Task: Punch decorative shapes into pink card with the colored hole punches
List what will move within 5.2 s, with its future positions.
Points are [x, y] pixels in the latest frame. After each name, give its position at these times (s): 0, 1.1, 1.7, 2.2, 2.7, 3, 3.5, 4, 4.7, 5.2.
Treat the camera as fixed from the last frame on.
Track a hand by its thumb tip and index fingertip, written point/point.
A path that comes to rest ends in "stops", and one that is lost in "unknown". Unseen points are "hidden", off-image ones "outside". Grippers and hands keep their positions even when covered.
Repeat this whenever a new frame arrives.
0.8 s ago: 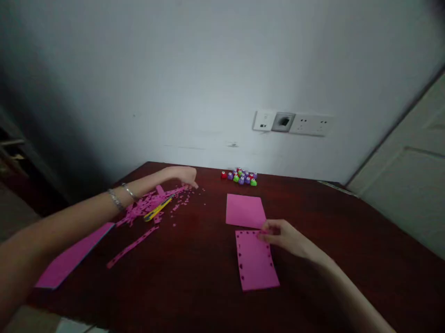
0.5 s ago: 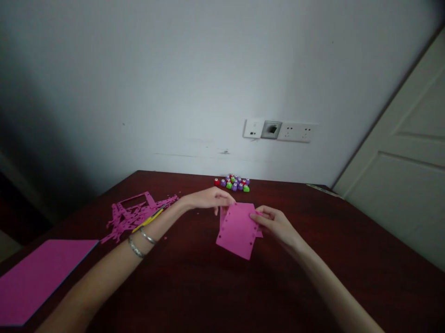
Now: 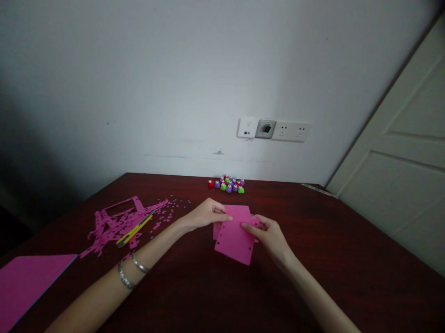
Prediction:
small pink card: [236, 235] [243, 223] [246, 222] [251, 218] [250, 213] [253, 216] [244, 231] [243, 227] [240, 219] [236, 222]
punched pink paper strip: hidden hidden hidden hidden [235, 207] [233, 212] [222, 207] [219, 205] [104, 276] [104, 276]
left hand: [232, 221]/[228, 224] [233, 214]/[232, 217] [235, 224]/[234, 227] [237, 224]/[238, 224] [236, 221]/[234, 224] [233, 222]/[231, 226] [228, 201]/[223, 211] [210, 190]/[217, 196] [242, 221]/[242, 220] [242, 220]/[241, 214]
right hand: [243, 224]/[243, 221] [246, 226]/[246, 216] [248, 224]/[251, 219] [254, 220]/[255, 214] [251, 222]/[253, 210] [255, 219]/[258, 209] [245, 243]/[242, 228] [246, 240]/[242, 225] [250, 218]/[248, 226] [251, 218]/[249, 227]

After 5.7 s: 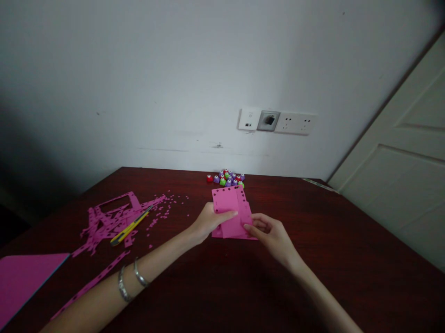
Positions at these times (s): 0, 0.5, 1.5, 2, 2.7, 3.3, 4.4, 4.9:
small pink card: [229, 214] [229, 212] [229, 211] [227, 211] [228, 253] [233, 226] [229, 244] [230, 244]
U-shaped punched pink paper border: [243, 198] [245, 197] [246, 197] [244, 200] [259, 256] [257, 242] [254, 255] [255, 252]
left hand: [238, 214]/[237, 209] [240, 225]/[241, 210] [239, 225]/[241, 209] [234, 222]/[236, 206] [215, 278]/[218, 265] [222, 200]/[220, 196] [246, 232]/[242, 236] [246, 231]/[242, 235]
right hand: [245, 226]/[246, 223] [245, 225]/[246, 223] [245, 224]/[246, 226] [247, 224]/[248, 224] [245, 231]/[244, 238] [253, 217]/[250, 221] [249, 221]/[248, 234] [251, 222]/[248, 230]

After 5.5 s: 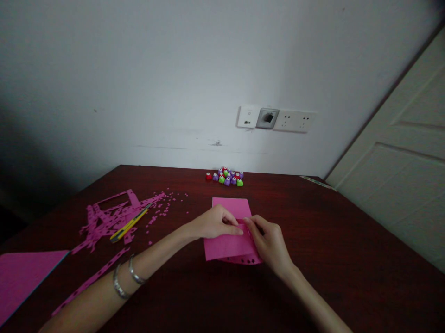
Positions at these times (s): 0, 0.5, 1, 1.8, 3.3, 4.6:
small pink card: [227, 243] [222, 228] [226, 216] [230, 217] stops
U-shaped punched pink paper border: [256, 256] [268, 229] [292, 214] [274, 233] [112, 210] [112, 210]
left hand: [245, 233]/[241, 237] [235, 215]/[231, 222] [237, 210]/[236, 212] [254, 219]/[256, 218] [163, 177]/[163, 176] [212, 194]/[212, 189]
right hand: [246, 220]/[245, 232] [264, 208]/[261, 216] [289, 196]/[285, 204] [261, 212]/[258, 219] [256, 208]/[253, 211] [245, 209]/[250, 198]

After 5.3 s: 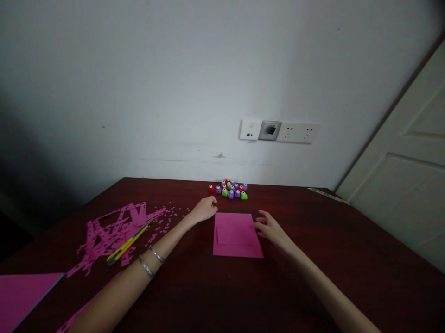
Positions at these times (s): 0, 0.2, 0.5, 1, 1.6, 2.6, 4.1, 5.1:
left hand: [215, 208]/[217, 204] [217, 212]/[218, 206] [214, 212]/[217, 204] [222, 233]/[219, 229] [218, 229]/[217, 229] [203, 204]/[201, 206] [212, 192]/[207, 188] [218, 191]/[218, 187]
right hand: [254, 222]/[257, 211] [253, 221]/[257, 211] [252, 223]/[254, 211] [244, 236]/[240, 226] [247, 230]/[246, 229] [267, 221]/[264, 215] stops

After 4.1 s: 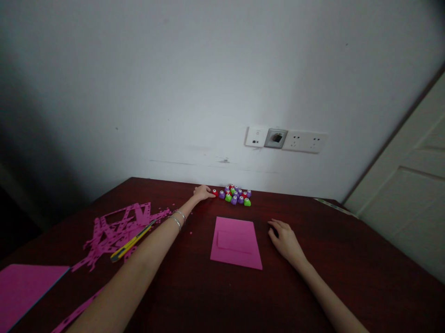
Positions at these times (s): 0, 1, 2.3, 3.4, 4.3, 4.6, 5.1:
red hole punch: [214, 193] [223, 192] [243, 227] [257, 228] stops
left hand: [216, 196]/[211, 192] [222, 195]/[222, 191] [240, 233]/[242, 226] [225, 244]/[223, 234] [226, 225]/[227, 227] stops
right hand: [271, 229]/[268, 223] [271, 229]/[267, 222] [245, 234]/[242, 226] [258, 233]/[258, 232] [259, 232]/[260, 230] [258, 233]/[258, 230] [256, 235]/[257, 230]

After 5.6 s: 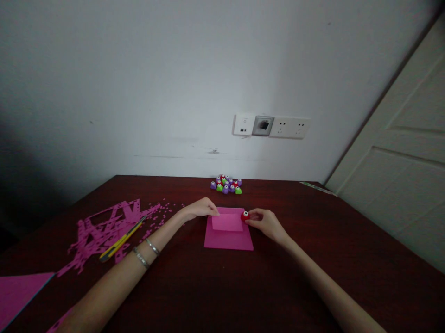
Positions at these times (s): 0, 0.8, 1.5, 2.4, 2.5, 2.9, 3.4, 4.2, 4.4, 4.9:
small pink card: [227, 222] [229, 225] [232, 230] [232, 230] [232, 230] [234, 230] [229, 229] stops
left hand: [219, 216]/[220, 217] [220, 218]/[221, 219] [235, 242]/[231, 220] unknown
right hand: [246, 222]/[246, 218] [244, 225]/[242, 220] [245, 228]/[242, 221] [246, 228]/[243, 223] [245, 228]/[243, 223] [247, 227]/[246, 219] [239, 214]/[251, 225] [238, 222]/[251, 231] stops

